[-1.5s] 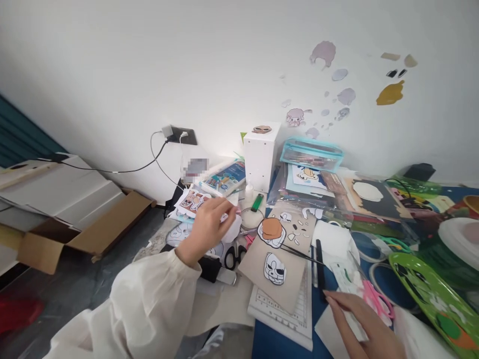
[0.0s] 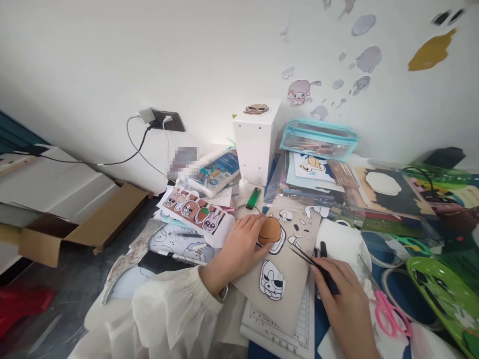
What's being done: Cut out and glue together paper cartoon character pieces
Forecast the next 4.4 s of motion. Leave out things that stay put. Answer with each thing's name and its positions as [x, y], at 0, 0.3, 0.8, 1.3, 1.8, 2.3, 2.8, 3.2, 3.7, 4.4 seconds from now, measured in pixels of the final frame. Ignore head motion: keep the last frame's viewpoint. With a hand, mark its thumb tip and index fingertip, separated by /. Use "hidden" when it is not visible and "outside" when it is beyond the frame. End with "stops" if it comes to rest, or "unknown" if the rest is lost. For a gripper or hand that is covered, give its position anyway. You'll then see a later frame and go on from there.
black tweezers: [312, 263] [312, 264] [311, 264] [313, 265] [315, 266] [315, 267] [313, 267] [313, 267] [308, 265] [291, 259]
left hand: [271, 243]/[271, 219] [269, 241]/[270, 219] [267, 237]/[266, 225] [263, 218]/[269, 220] [266, 216]/[263, 221] [266, 216]/[263, 221] [283, 226]/[284, 230] [275, 243]/[280, 235] [272, 240]/[276, 230] [263, 258]/[269, 256]
right hand: [317, 271]/[313, 262] [316, 270]/[313, 262] [315, 270]/[311, 262] [315, 272]/[311, 263] [316, 272]/[311, 263] [315, 272]/[311, 263] [315, 272]/[309, 263] [313, 273]/[309, 265] [311, 271]/[306, 261] [300, 291]/[300, 272]

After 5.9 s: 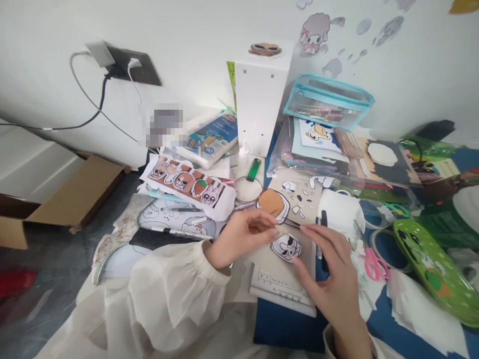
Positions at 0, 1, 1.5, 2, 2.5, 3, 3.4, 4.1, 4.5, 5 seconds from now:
black-and-white cartoon paper cutout: [286, 247] [285, 255] [283, 249] [276, 245] [278, 236] [289, 233] [286, 234] [285, 239] [287, 242] [300, 242]
left hand: [282, 233]/[278, 228] [285, 253]/[286, 231] [283, 247]/[283, 234] [286, 244]/[283, 246] [288, 248]/[283, 250] [287, 239]/[282, 255] [284, 236]/[275, 247] [287, 248]/[280, 252] [289, 252]/[282, 255] [292, 252]/[288, 245]
right hand: [297, 256]/[301, 233] [289, 266]/[293, 247] [298, 248]/[297, 253] [303, 241]/[293, 252] [296, 244]/[292, 258] [301, 242]/[301, 259] [297, 241]/[296, 257] [289, 241]/[289, 252] [291, 246]/[291, 258] [304, 245]/[301, 259]

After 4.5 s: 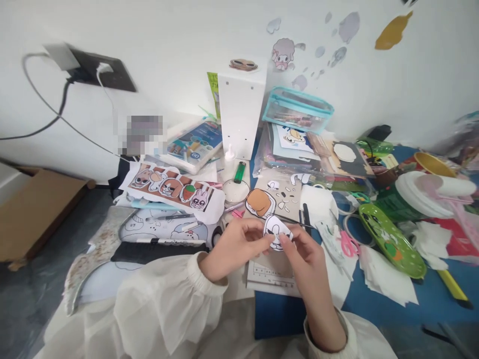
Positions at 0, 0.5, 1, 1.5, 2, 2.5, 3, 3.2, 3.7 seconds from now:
black-and-white cartoon paper cutout: [277, 232] [288, 230] [303, 193] [298, 178] [281, 150] [279, 144] [275, 147] [275, 147] [254, 134]
pink-handled scissors: [347, 241] [347, 241] [350, 240] [356, 240] [366, 151] [332, 142] [326, 145] [325, 144] [335, 138]
left hand: [280, 241]/[274, 245] [282, 237]/[278, 233] [300, 206]/[310, 202] [300, 188]/[309, 181] [279, 157]/[291, 144] [270, 146]/[286, 141] [268, 151]/[282, 145] [271, 156]/[282, 145] [253, 134]/[261, 128]
right hand: [281, 235]/[281, 246] [291, 231]/[290, 245] [353, 240]/[346, 234] [355, 240]/[353, 235] [328, 148]/[334, 155] [293, 144]/[302, 142] [289, 145]/[300, 150] [288, 143]/[299, 149] [307, 158]/[306, 140]

